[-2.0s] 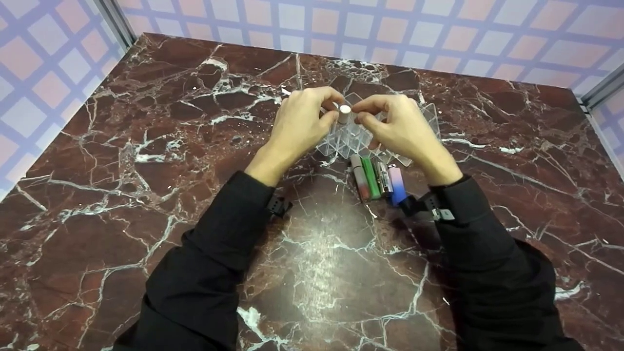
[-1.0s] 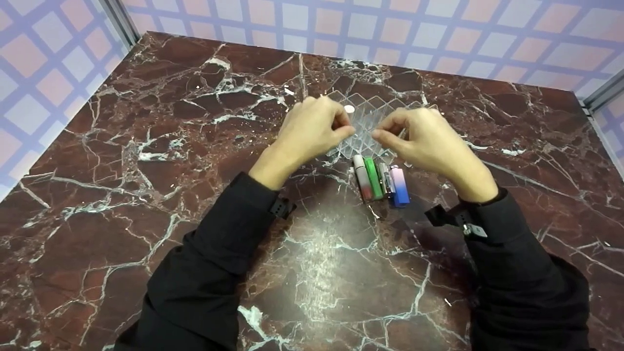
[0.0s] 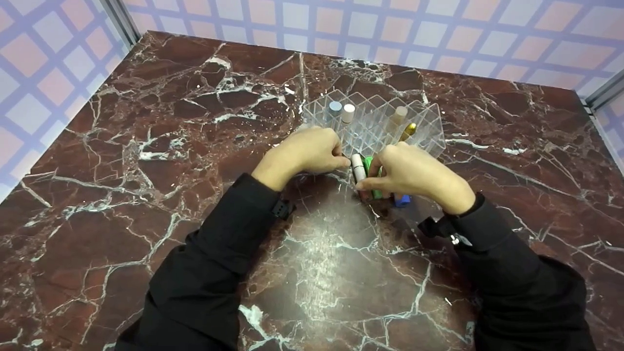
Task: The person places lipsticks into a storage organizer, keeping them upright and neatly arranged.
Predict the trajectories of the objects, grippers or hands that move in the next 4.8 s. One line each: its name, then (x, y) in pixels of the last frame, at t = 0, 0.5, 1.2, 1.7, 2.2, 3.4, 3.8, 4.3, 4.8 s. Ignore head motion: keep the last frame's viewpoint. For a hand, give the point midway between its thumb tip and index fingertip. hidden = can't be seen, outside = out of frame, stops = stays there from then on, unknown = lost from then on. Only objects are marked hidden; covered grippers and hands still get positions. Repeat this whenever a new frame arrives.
white-capped red lip gloss tube: (360, 175) (355, 180) (346, 193) (346, 193) (347, 195) (350, 188) (352, 181) (355, 169) (354, 155)
left hand: (335, 160) (331, 162) (331, 171) (330, 172) (328, 172) (329, 161) (331, 152) (334, 141) (333, 130)
right hand: (361, 187) (356, 196) (352, 207) (352, 206) (358, 215) (361, 208) (362, 201) (365, 190) (364, 179)

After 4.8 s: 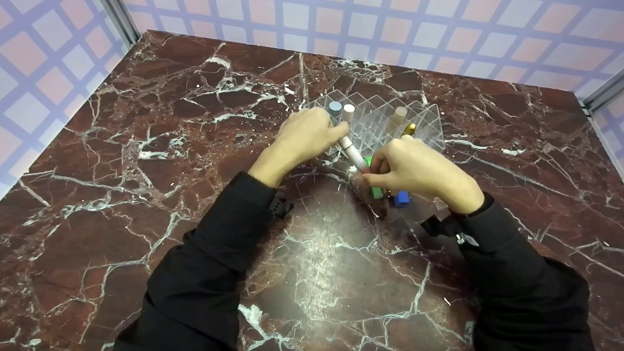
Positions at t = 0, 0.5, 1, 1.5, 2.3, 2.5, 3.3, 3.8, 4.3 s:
white-capped red lip gloss tube: (354, 155) (357, 140) (360, 132) (365, 121) (365, 106) stops
left hand: (333, 130) (335, 120) (336, 114) (346, 104) (356, 83) (357, 81) (361, 85) (362, 89) (366, 90)
right hand: (364, 179) (362, 163) (367, 152) (372, 137) (367, 125) (365, 121) (362, 117) (362, 117) (364, 113)

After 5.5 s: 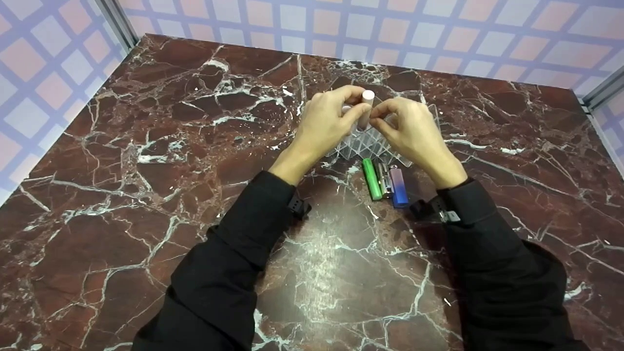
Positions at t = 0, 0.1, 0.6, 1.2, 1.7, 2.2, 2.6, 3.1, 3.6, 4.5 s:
left hand: (367, 99) (367, 100) (366, 106) (365, 110) (362, 112) (362, 116) (361, 116) (363, 114) (362, 113) (357, 105)
right hand: (368, 118) (368, 118) (372, 124) (378, 130) stops

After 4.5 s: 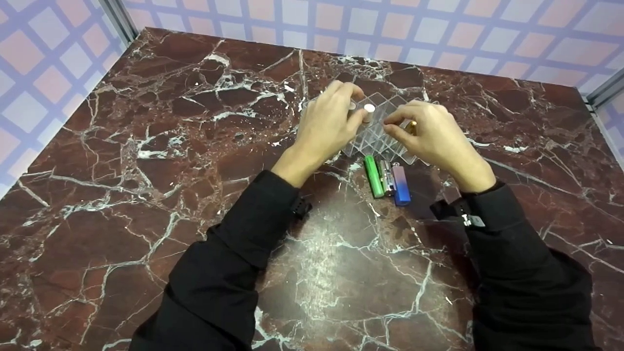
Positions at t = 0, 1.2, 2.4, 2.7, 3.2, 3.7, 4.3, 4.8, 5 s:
green lipstick tube: (374, 176) (374, 176) (374, 180) (370, 182) (368, 184) (374, 185) (378, 169) (385, 154) (386, 150)
left hand: (360, 101) (361, 127) (370, 191) (369, 192) (366, 193) (371, 193) (376, 173) (381, 156) (384, 149)
right hand: (382, 125) (380, 153) (380, 160) (381, 164) (379, 164) (378, 165) (378, 165) (374, 159) (376, 157)

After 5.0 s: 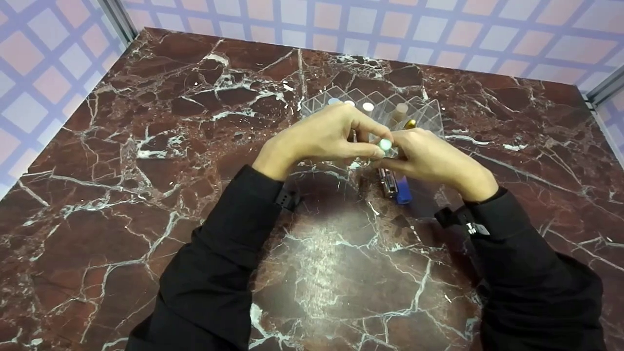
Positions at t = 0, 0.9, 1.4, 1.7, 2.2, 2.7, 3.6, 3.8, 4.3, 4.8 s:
green lipstick tube: (385, 148) (386, 122) (388, 108) (386, 97) (386, 96) (385, 100) (379, 108) (378, 110) stops
left hand: (382, 148) (384, 112) (384, 99) (384, 87) (387, 80) (387, 84) (381, 96) (380, 98) (380, 105) (378, 106)
right hand: (375, 156) (381, 135) (383, 116) (385, 103) (381, 103) (380, 107) (386, 119) (386, 120) (388, 126) (388, 126)

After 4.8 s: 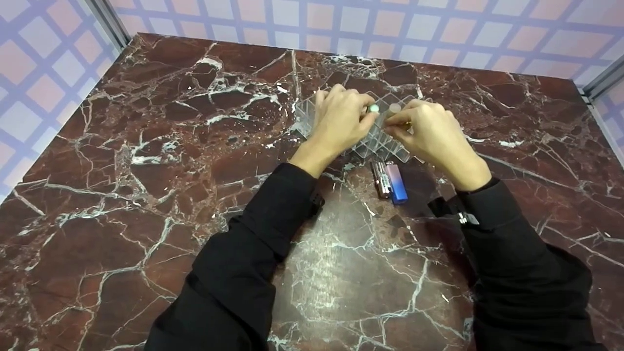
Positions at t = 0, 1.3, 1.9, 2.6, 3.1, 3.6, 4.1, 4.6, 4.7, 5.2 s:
metallic silver lipstick: (381, 179) (381, 179) (381, 179) (381, 179) (378, 179) (373, 181) stops
left hand: (372, 107) (368, 106) (368, 104) (350, 123) (349, 150) (351, 165) stops
right hand: (382, 126) (383, 125) (386, 117) (385, 172) (380, 182) (374, 189) (371, 194) (370, 192) (371, 192) (374, 188)

